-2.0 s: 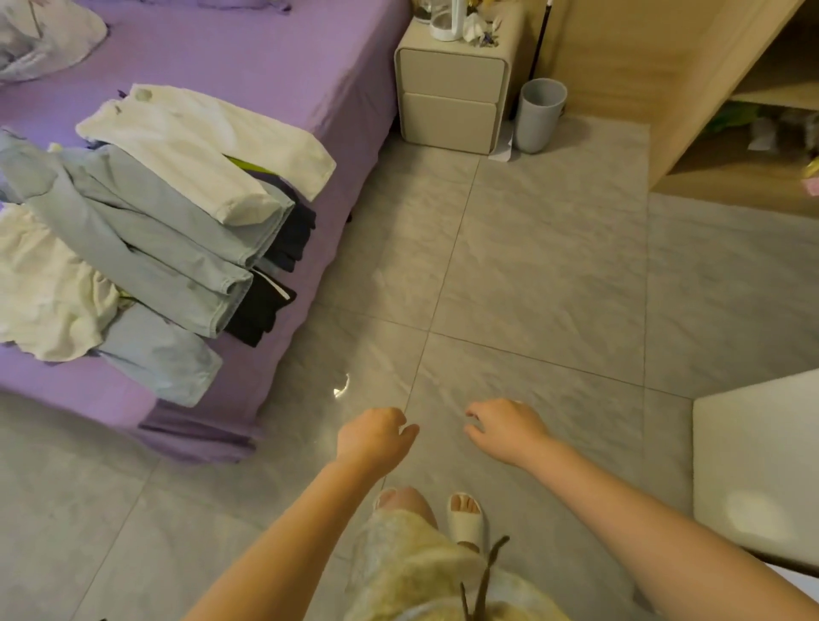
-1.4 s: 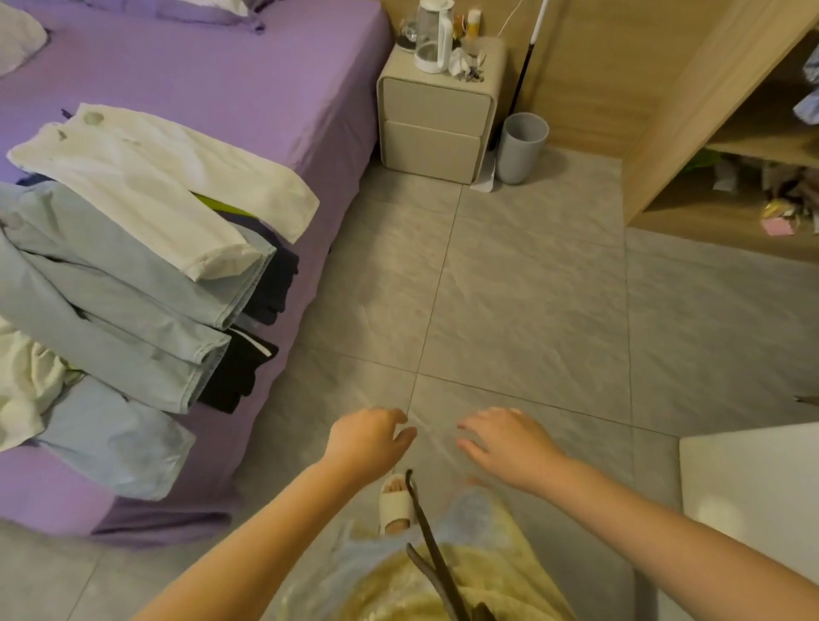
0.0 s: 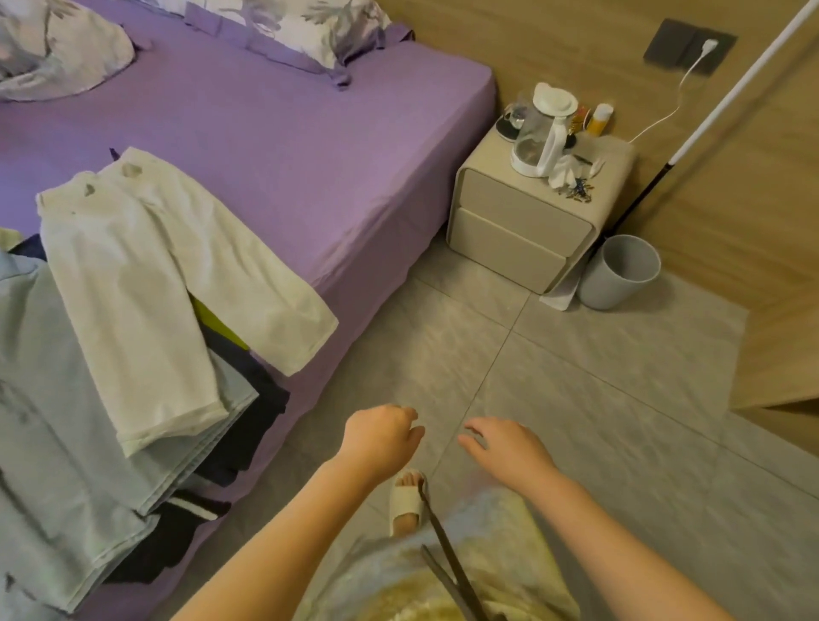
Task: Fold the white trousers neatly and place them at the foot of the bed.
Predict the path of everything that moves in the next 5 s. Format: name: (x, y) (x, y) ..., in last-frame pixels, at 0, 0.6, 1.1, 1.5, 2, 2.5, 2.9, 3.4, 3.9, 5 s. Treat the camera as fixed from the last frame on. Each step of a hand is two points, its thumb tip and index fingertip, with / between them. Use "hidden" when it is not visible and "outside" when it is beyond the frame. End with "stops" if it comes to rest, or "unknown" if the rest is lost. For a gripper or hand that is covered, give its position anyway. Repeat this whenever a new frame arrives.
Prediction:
white trousers: (160, 275) (160, 275) (160, 275) (160, 275) (160, 275) (160, 275) (160, 275) (160, 275) (161, 237) (189, 79)
left hand: (423, 419)/(415, 412) (437, 270)/(430, 284) (391, 200)/(385, 208) (358, 172)/(354, 186) (296, 138)/(297, 159) (183, 141)/(190, 165) (118, 144)/(124, 162) (85, 162)/(72, 164) (102, 185)/(54, 202) (74, 25)/(76, 45)
right hand: (458, 429)/(460, 417) (476, 259)/(473, 261) (413, 187)/(411, 188) (369, 153)/(372, 159) (309, 128)/(307, 136) (203, 141)/(207, 148) (146, 132)/(148, 137) (132, 153)/(131, 150) (133, 157)/(139, 156) outside

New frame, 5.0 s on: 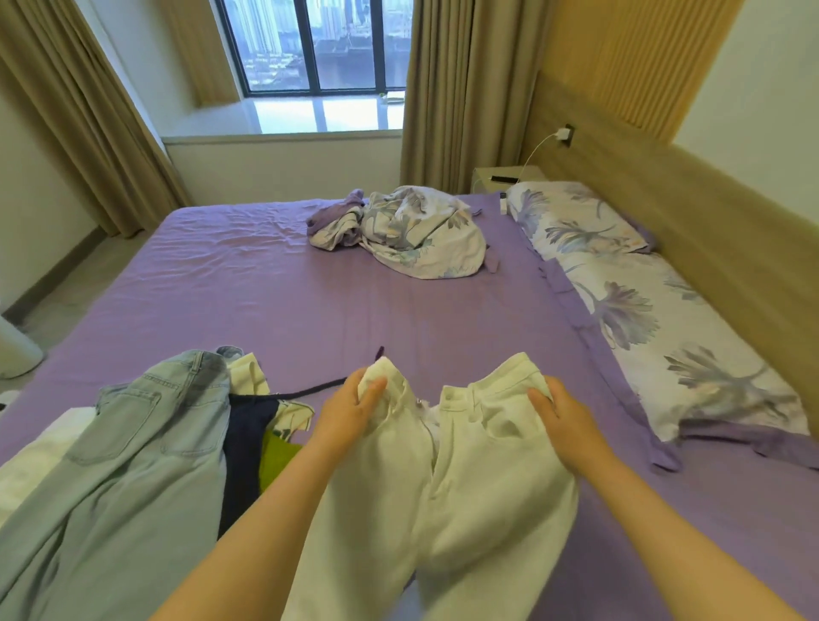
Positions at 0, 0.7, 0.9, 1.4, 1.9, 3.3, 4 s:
white trousers: (435, 512) (531, 571) (519, 559) (499, 571) (502, 567) (501, 584) (501, 588)
left hand: (380, 375)/(377, 370) (486, 458)/(471, 462) (483, 431)/(466, 434) (496, 468)/(493, 454) (492, 455)/(481, 443) (506, 497)/(508, 483) (506, 497)/(509, 498)
right hand: (530, 389)/(528, 395) (607, 445)/(601, 443) (598, 439)/(593, 432) (560, 472)/(548, 460) (519, 456)/(516, 436) (514, 494)/(520, 463) (509, 505)/(517, 470)

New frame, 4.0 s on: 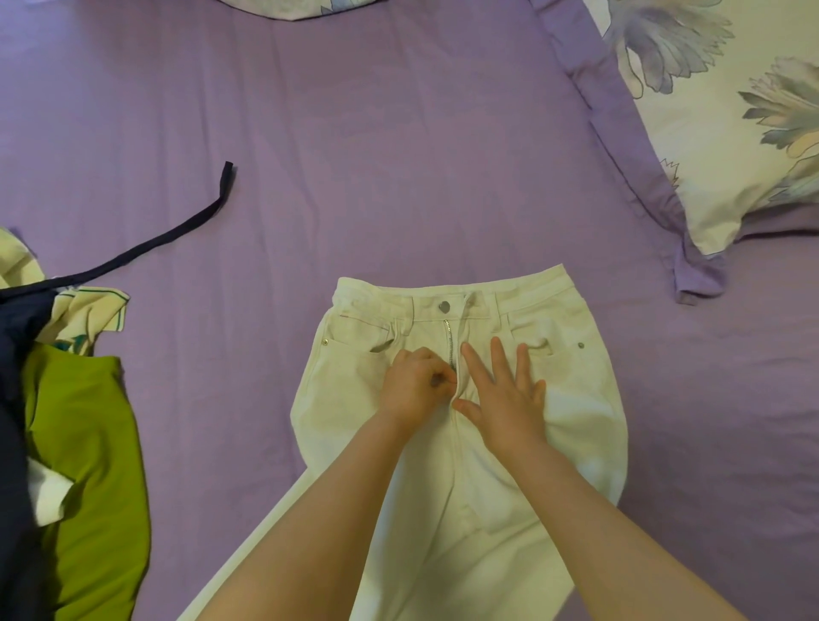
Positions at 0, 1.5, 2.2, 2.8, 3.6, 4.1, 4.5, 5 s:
white trousers: (454, 467) (456, 422) (469, 422) (487, 450) (494, 485) (470, 438) (472, 429) (456, 436)
left hand: (449, 382)/(453, 381) (444, 294)/(427, 297) (464, 276)/(458, 305) (492, 326)/(477, 345) (510, 347)/(500, 356) (390, 318)/(341, 282) (385, 316)/(347, 324) (259, 182)/(235, 247)
right hand: (454, 393)/(466, 339) (466, 319)/(459, 297) (454, 286)/(451, 283) (481, 313)/(473, 315) (496, 326)/(514, 337) (524, 316)/(550, 264) (541, 306)/(553, 303) (601, 170)/(622, 196)

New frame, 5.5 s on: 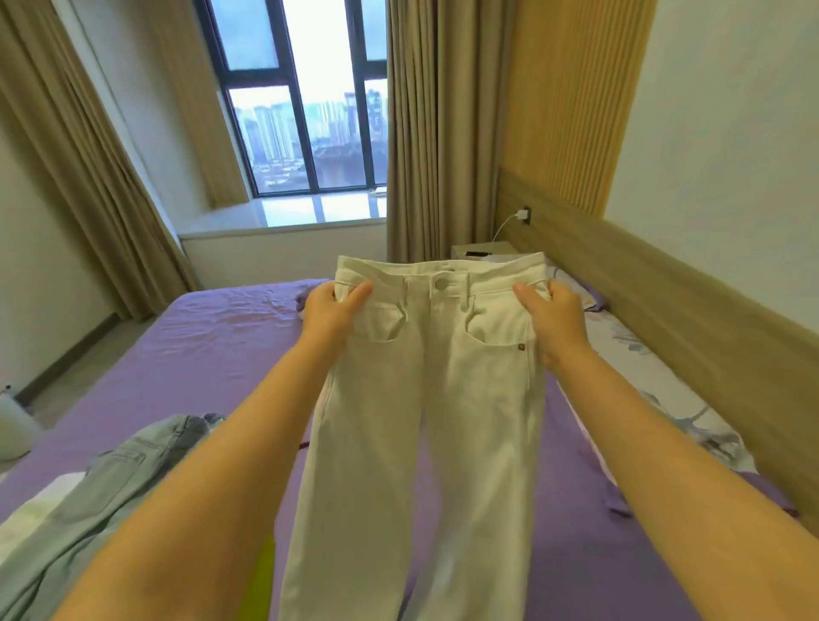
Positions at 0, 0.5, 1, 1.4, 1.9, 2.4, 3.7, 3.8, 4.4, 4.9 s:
white trousers: (429, 435) (476, 282) (485, 294) (460, 282) (421, 242) (330, 296) (318, 357) (324, 353) (419, 408) (458, 469)
left hand: (368, 284)/(362, 301) (352, 60)/(380, 89) (465, 154)/(460, 169) (431, 148)/(429, 157) (308, 41)/(340, 36) (339, 42)/(336, 65) (298, 124)/(204, 155) (283, 105)/(187, 133) (387, 304)/(313, 284) (334, 381)/(264, 400)
right hand: (514, 282)/(517, 292) (588, 33)/(591, 66) (461, 173)/(482, 156) (448, 187)/(425, 133) (427, 168)/(421, 160) (285, 196)/(310, 198) (402, 313)/(394, 288) (394, 306)/(390, 278) (462, 340)/(465, 341) (455, 377)/(450, 378)

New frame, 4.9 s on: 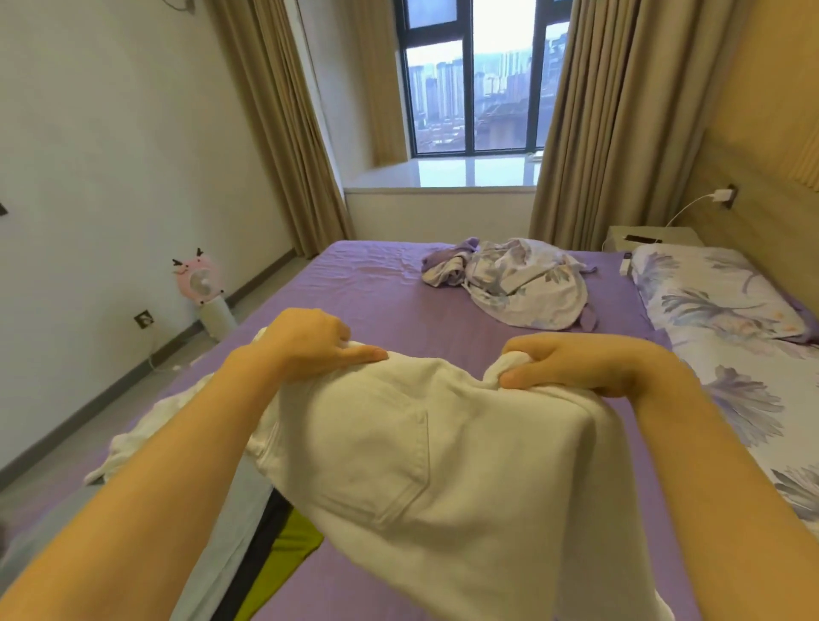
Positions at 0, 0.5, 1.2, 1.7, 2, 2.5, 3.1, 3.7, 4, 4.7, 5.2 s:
white trousers: (480, 480) (409, 546) (348, 539) (389, 575) (389, 575) (389, 575) (408, 585) (379, 559) (364, 567) (363, 537) (394, 536)
left hand: (380, 354)/(326, 354) (316, 490)/(280, 485) (287, 461)/(292, 458) (342, 499)/(348, 479) (401, 490)/(416, 481) (513, 552)/(522, 560) outside/(559, 598) (443, 496)/(430, 500) (377, 507)/(384, 489) (482, 535)/(493, 535) (521, 504)/(525, 502)
right hand: (499, 385)/(496, 384) (405, 483)/(399, 483) (360, 463)/(361, 472) (411, 503)/(416, 496) (487, 536)/(487, 532) (596, 575)/(597, 566) outside (445, 548)/(478, 505) (361, 570)/(371, 532) (570, 584)/(599, 584) (587, 512)/(592, 508)

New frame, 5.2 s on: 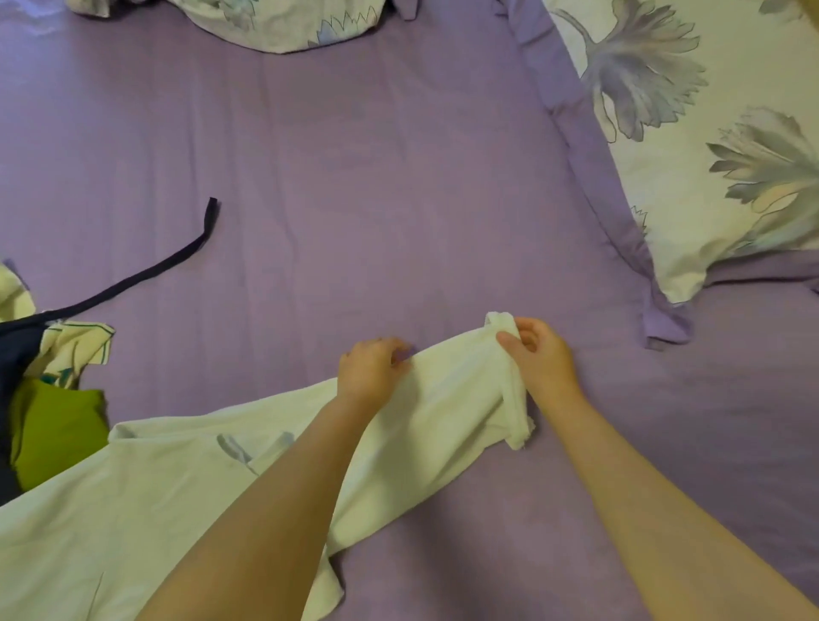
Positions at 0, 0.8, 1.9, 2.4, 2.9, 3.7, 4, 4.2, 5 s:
white trousers: (243, 499) (291, 458) (298, 481) (284, 483) (253, 515) (297, 498) (297, 498) (297, 498) (261, 522)
left hand: (404, 357)/(408, 348) (537, 330)/(508, 348) (489, 300)/(506, 305) (451, 385)/(462, 365) (425, 463)/(397, 413) (461, 458)/(429, 397) (464, 459)/(450, 387) (454, 457)/(449, 385) (256, 473)/(245, 478)
right hand: (497, 332)/(503, 324) (556, 420)/(536, 430) (579, 433)/(590, 422) (545, 430)/(551, 432) (565, 415)/(571, 429) (531, 380)/(530, 339) (541, 342)/(532, 324) (460, 402)/(461, 360) (318, 521)/(326, 527)

